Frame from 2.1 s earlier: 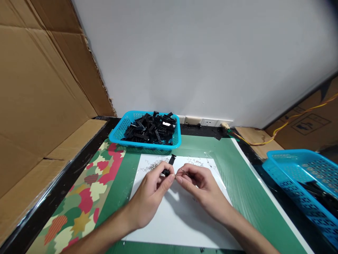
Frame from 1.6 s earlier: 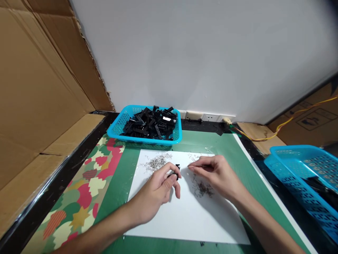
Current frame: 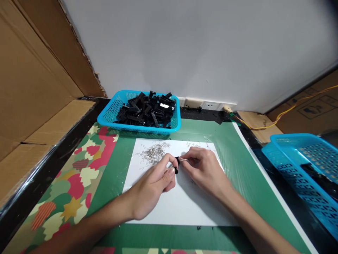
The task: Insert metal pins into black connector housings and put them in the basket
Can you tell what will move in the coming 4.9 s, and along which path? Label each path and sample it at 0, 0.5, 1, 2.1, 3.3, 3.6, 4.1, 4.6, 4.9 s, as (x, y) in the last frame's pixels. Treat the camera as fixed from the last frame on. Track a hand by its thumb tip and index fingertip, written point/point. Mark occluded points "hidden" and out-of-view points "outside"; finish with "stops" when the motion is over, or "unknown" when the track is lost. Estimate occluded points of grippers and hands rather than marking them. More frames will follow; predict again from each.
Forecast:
black connector housing: (176, 165) (176, 162) (175, 164) (175, 163) (169, 153) (167, 155) (169, 155) (176, 161) (177, 165)
thin metal needle tool: (184, 159) (185, 155) (186, 156) hidden (187, 152) (178, 159) (180, 166) (189, 154) (189, 157)
left hand: (177, 167)/(178, 173) (174, 163)/(175, 170) (176, 163)/(176, 170) (175, 164)/(175, 172) (175, 161)/(178, 168) (176, 162)/(177, 168) (175, 158)/(170, 168) (180, 168)/(179, 170) (180, 173)/(175, 173)
right hand: (185, 160)/(179, 165) (187, 154)/(181, 158) (184, 157)/(180, 159) (192, 145)/(187, 150) (189, 151)/(187, 156) (183, 159)/(179, 164) (183, 162)/(176, 166) (187, 154)/(186, 157) (188, 158)/(185, 161)

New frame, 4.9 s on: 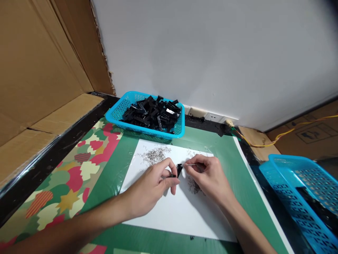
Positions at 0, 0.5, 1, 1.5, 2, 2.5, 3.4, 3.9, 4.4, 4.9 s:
thin metal needle tool: (190, 164) (189, 165) (186, 167) (186, 167) (185, 169) (185, 171) (191, 156) (191, 149) (182, 165) (184, 174)
right hand: (188, 165)/(185, 168) (188, 166)/(185, 168) (187, 168)/(185, 171) (187, 167)/(185, 170) (183, 166)/(184, 173) (186, 168)/(182, 173) (186, 156)/(184, 162) (189, 153)/(185, 159) (185, 166)/(182, 169) (185, 167)/(184, 174)

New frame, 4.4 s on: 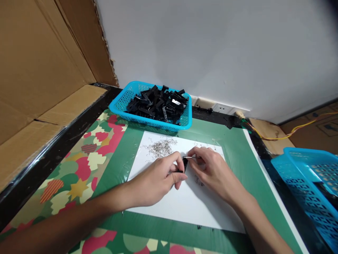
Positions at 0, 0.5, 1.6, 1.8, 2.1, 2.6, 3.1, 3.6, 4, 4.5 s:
black connector housing: (184, 165) (184, 163) (184, 163) (187, 165) (187, 165) (188, 166) (187, 166) (193, 164) (187, 165) hidden
thin metal needle tool: (189, 157) (191, 166) hidden hidden (201, 145) (201, 148) (200, 148) hidden hidden hidden
left hand: (186, 175)/(182, 174) (185, 174)/(181, 174) (186, 175)/(181, 173) (186, 175)/(181, 174) (188, 175)/(182, 175) (187, 176)/(182, 175) (186, 174)/(181, 174) (192, 165)/(182, 168) (180, 150)/(181, 157) (171, 142)/(174, 144)
right hand: (192, 158)/(188, 161) (192, 159)/(191, 166) (203, 154)/(193, 149) (201, 151)/(192, 146) (195, 147)/(191, 154) (193, 149)/(194, 155) (193, 150)/(195, 157) (214, 150)/(201, 147) (189, 166)/(186, 165) unknown

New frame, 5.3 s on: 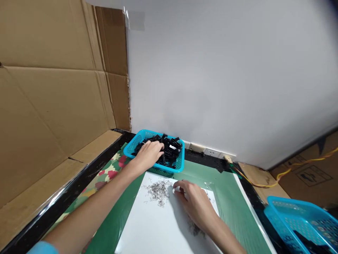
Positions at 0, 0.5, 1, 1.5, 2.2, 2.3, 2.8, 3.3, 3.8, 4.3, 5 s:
black connector housing: hidden hidden (162, 188) (173, 203) (170, 200) (171, 201) (173, 204) (170, 202) (170, 201) (172, 200) (170, 203)
left hand: (163, 152)/(162, 150) (166, 150)/(163, 148) (165, 170)/(164, 172) (176, 197)/(175, 189) (172, 195)/(174, 188) (173, 197)/(174, 189) (180, 209)/(179, 196) (177, 204)/(176, 193) (176, 203)/(175, 192) (175, 202)/(175, 191) (178, 210)/(178, 192)
right hand: (180, 192)/(173, 191) (177, 186)/(173, 189) (186, 199)/(185, 203) (187, 206)/(186, 212) (186, 214)/(176, 211) (184, 214)/(178, 207) (180, 211)/(183, 214) (179, 212)/(177, 218) (178, 211)/(178, 218) stops

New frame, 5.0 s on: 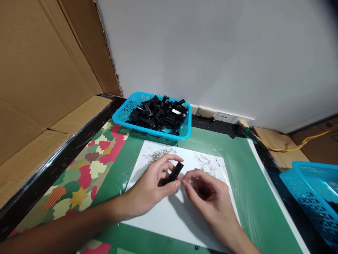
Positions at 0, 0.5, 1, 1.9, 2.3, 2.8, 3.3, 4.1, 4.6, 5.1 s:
black connector housing: (173, 174) (169, 176) (175, 174) (179, 189) (181, 191) (180, 190) (180, 188) stops
thin metal needle tool: hidden hidden (196, 186) hidden hidden hidden hidden (199, 169) (196, 170) (195, 169)
left hand: (184, 182)/(183, 162) (179, 180)/(179, 163) (184, 188)/(182, 160) (189, 203)/(172, 189) (190, 212)/(174, 196) (186, 206)/(173, 195) (185, 202)/(173, 192) (183, 198)/(172, 189) (183, 197)/(172, 188) (186, 193)/(172, 185)
right hand: (183, 181)/(183, 187) (182, 183)/(182, 190) (192, 181)/(188, 182) (194, 184)/(193, 190) (193, 185)/(191, 191) (194, 186)/(194, 195) (193, 186)/(192, 194) (199, 164)/(192, 166) (196, 165)/(191, 174) (193, 166)/(190, 177)

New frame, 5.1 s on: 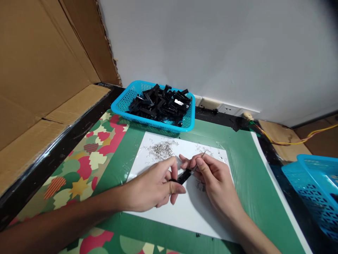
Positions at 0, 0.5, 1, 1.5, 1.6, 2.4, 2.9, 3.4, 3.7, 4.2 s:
black connector housing: (183, 177) (169, 145) (172, 152) (183, 174) (183, 174) (182, 167) (167, 145) (161, 143) (162, 144) (164, 145)
left hand: (189, 185)/(175, 177) (171, 148)/(166, 152) (176, 155)/(174, 160) (190, 178)/(184, 193) (190, 180)/(185, 193) (189, 181)/(184, 191) (169, 149)/(170, 143) (165, 144)/(167, 144) (167, 145)/(169, 146) (169, 148)/(169, 148)
right hand: (197, 158)/(193, 168) (186, 170)/(183, 174) (186, 175)/(186, 181) (195, 183)/(193, 190) (194, 184)/(193, 190) (194, 181)/(195, 188) (197, 162)/(193, 166) (179, 155)/(175, 158) (182, 154)/(179, 157) (200, 160)/(194, 162)

